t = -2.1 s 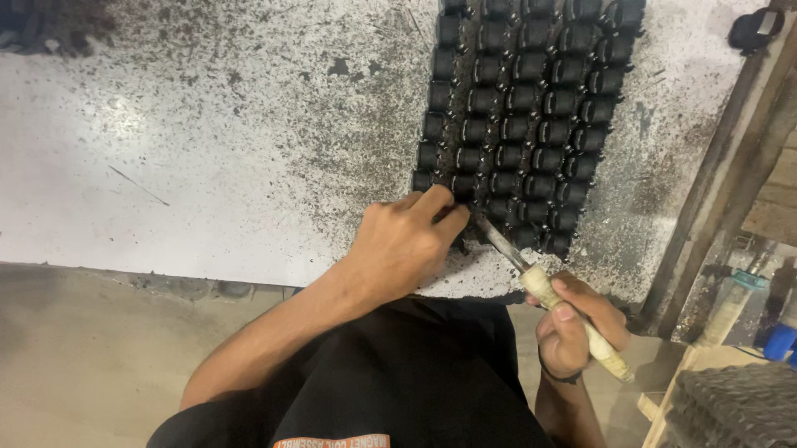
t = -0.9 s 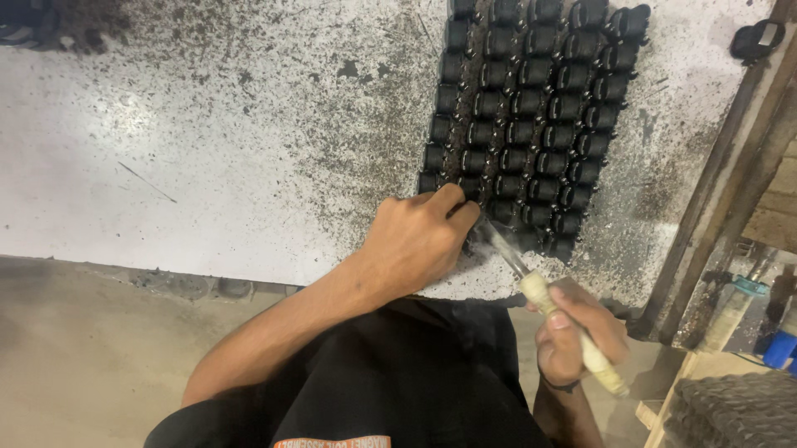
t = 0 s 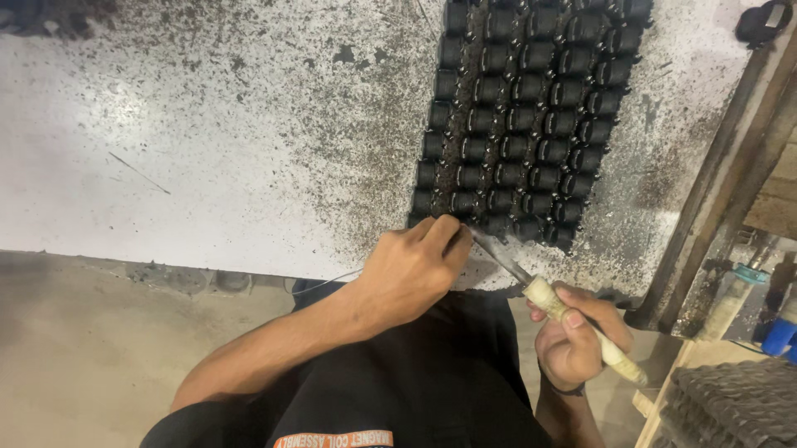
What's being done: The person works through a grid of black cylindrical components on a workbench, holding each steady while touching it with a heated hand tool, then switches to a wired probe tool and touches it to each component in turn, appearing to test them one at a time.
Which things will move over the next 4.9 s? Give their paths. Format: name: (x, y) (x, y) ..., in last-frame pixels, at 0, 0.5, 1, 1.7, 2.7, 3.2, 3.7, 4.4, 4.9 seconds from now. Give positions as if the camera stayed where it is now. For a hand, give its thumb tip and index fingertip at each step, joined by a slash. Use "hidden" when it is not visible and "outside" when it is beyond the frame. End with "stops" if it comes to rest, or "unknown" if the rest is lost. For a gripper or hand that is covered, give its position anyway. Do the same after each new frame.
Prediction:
cream-handled soldering iron: (552, 304) (542, 313) (536, 313) (563, 315) (553, 311) (550, 318) (597, 307) (561, 288) (560, 289)
left hand: (446, 262)/(459, 230) (440, 260)/(457, 226) (447, 254)/(454, 231) (430, 261)/(452, 225) (461, 255)/(482, 225) (466, 258)/(479, 231) (476, 246)/(503, 213) (469, 228)/(484, 205) (471, 227)/(491, 200)
right hand: (577, 315)/(565, 292) (558, 331)/(556, 311) (556, 328)/(556, 309) (581, 340)/(586, 313) (576, 325)/(564, 307) (570, 339)/(570, 321) (621, 332)/(616, 306) (584, 309)/(581, 289) (577, 308)/(575, 287)

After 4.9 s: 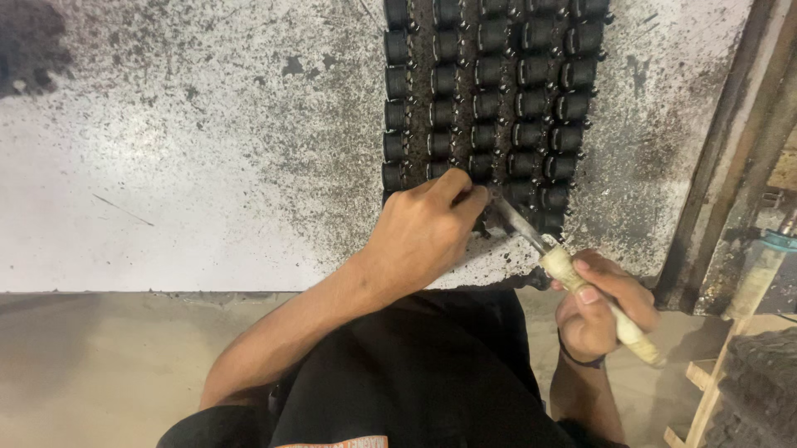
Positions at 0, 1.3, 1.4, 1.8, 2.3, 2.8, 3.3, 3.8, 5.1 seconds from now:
cream-handled soldering iron: (568, 274) (578, 245) (579, 243) (584, 236) (585, 236) (642, 225) (578, 210) (586, 203) (595, 185)
left hand: (462, 220)/(479, 190) (459, 198)/(478, 162) (465, 197)/(479, 171) (467, 187)/(482, 167) (467, 182)/(480, 167) (458, 190)/(472, 167) (458, 159)/(482, 125) (465, 166)/(471, 151) (487, 70)/(527, 22)
right hand: (588, 292)/(584, 270) (599, 267)/(599, 243) (600, 263)/(600, 240) (613, 254)/(601, 233) (616, 258)/(610, 239) (665, 244)/(653, 225) (599, 228)/(599, 206) (611, 221)/(601, 197) (625, 204)/(616, 178)

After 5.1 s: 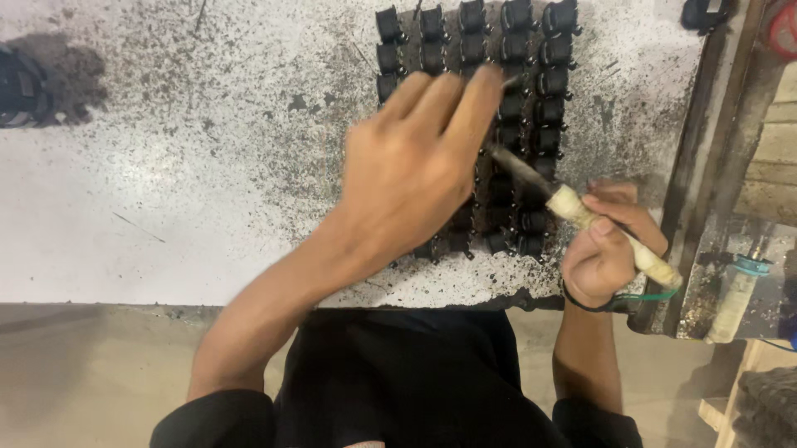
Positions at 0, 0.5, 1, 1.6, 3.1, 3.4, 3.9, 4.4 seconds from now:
cream-handled soldering iron: (578, 212) (573, 200) (569, 204) (569, 204) (564, 226) (618, 218) (571, 175) (577, 177)
left hand: (466, 109)/(497, 70) (464, 151)/(472, 140) (454, 149)/(470, 136) (468, 146)/(472, 135) (450, 186)/(466, 163) (450, 189)/(469, 159) (448, 126)/(466, 106) (463, 128)/(472, 113)
right hand: (606, 230)/(596, 206) (600, 211)/(584, 197) (599, 218)/(590, 196) (597, 221)/(591, 199) (580, 246)/(580, 217) (640, 234)/(639, 211) (594, 188)/(587, 170) (610, 187)/(597, 171)

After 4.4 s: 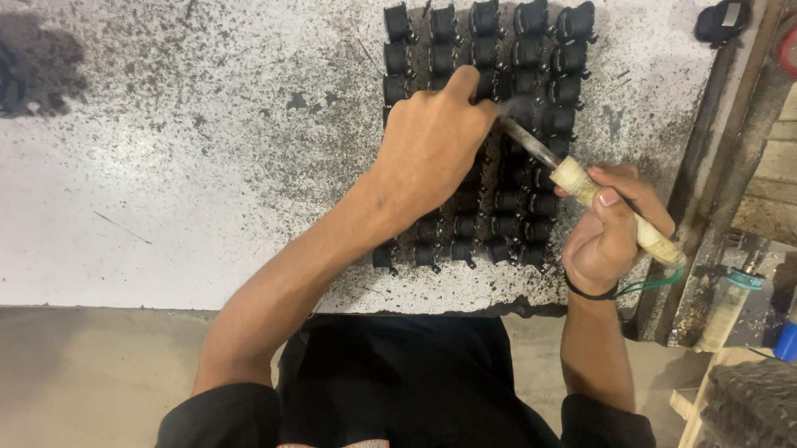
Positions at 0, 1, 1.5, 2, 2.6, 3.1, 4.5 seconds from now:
cream-handled soldering iron: (579, 183) (580, 185) (622, 160) (577, 154) (588, 149) (585, 148) (598, 113)
thin solder wire: hidden hidden hidden (322, 288) (325, 289) (328, 285) (308, 307)
left hand: (465, 128)/(475, 114) (466, 125)/(480, 110) (479, 118)/(507, 93) (459, 105)/(470, 91) (477, 96)/(479, 92) (469, 92)/(476, 90) (478, 54)/(485, 50)
right hand: (612, 196)/(598, 178) (610, 198)/(603, 182) (654, 174)/(654, 157) (599, 168)/(593, 152) (621, 158)/(610, 142) (617, 160)/(608, 142) (626, 125)/(617, 107)

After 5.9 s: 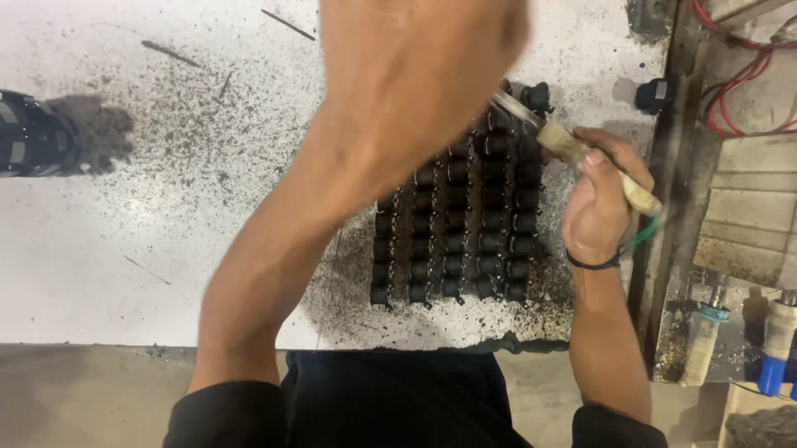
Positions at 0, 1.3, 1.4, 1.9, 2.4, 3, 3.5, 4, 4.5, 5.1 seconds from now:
cream-handled soldering iron: (567, 147) (553, 143) (558, 142) (552, 140) (563, 145) outside outside (755, 334) stops
blue-handled soldering iron: (780, 333) (780, 333) (780, 333) (780, 333) (780, 333) (780, 333) (780, 333) (773, 331) (648, 368) (778, 314)
blue-handled soldering iron: (787, 370) (787, 370) (787, 370) (787, 370) (787, 370) (787, 370) (787, 370) (787, 370) (787, 370) outside
thin solder wire: hidden (310, 346) (309, 346) (309, 346) (307, 347) hidden hidden (480, 380) (569, 387) (536, 362)
left hand: (478, 33)/(489, 32) (462, 97)/(460, 99) (461, 98)/(460, 99) (458, 93)/(462, 96) (458, 95)/(459, 89) (237, 116)/(255, 102) (379, 316)/(393, 315) (471, 374)/(481, 368) (551, 380)/(565, 376) (519, 356)/(531, 358)
right hand: (596, 160)/(582, 139) (597, 153)/(583, 138) (602, 153)/(588, 138) (592, 154)/(583, 139) (600, 156)/(590, 139) outside (707, 325)/(714, 312) (725, 322)/(756, 327) (601, 352)/(639, 370) (751, 305)/(771, 320)

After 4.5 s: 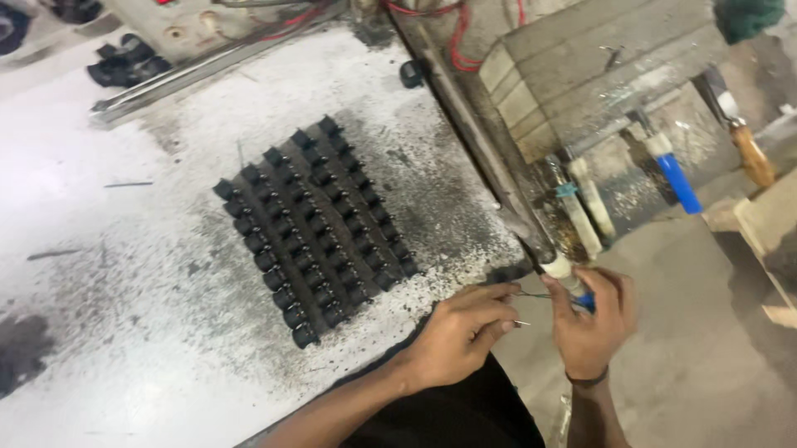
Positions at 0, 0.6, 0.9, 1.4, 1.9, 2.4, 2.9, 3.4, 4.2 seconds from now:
blue-handled soldering iron: (559, 268) (619, 166) (619, 166) (619, 166) (619, 166) hidden hidden hidden hidden
blue-handled soldering iron: (659, 146) (660, 147) (673, 260) (457, 218) (505, 229) (510, 304) (482, 312) stops
thin solder wire: (519, 324) (492, 321) (522, 308) (480, 301) (437, 294) (394, 286) (403, 292) hidden hidden
left hand: (503, 327)/(512, 316) (476, 324)/(487, 320) (510, 314)/(517, 306) (496, 255)/(503, 251) (408, 312)/(401, 292) (380, 313)/(381, 284) (395, 317)/(396, 289) (400, 324)/(398, 291) (397, 324)/(397, 291)
right hand: (550, 279)/(582, 274) (654, 167)/(676, 169) (660, 284)/(684, 282) (475, 352)/(468, 351) (580, 242)/(531, 220) (548, 329)/(532, 310) (512, 355)/(515, 325) (523, 349)/(523, 318) (522, 351)/(521, 321)

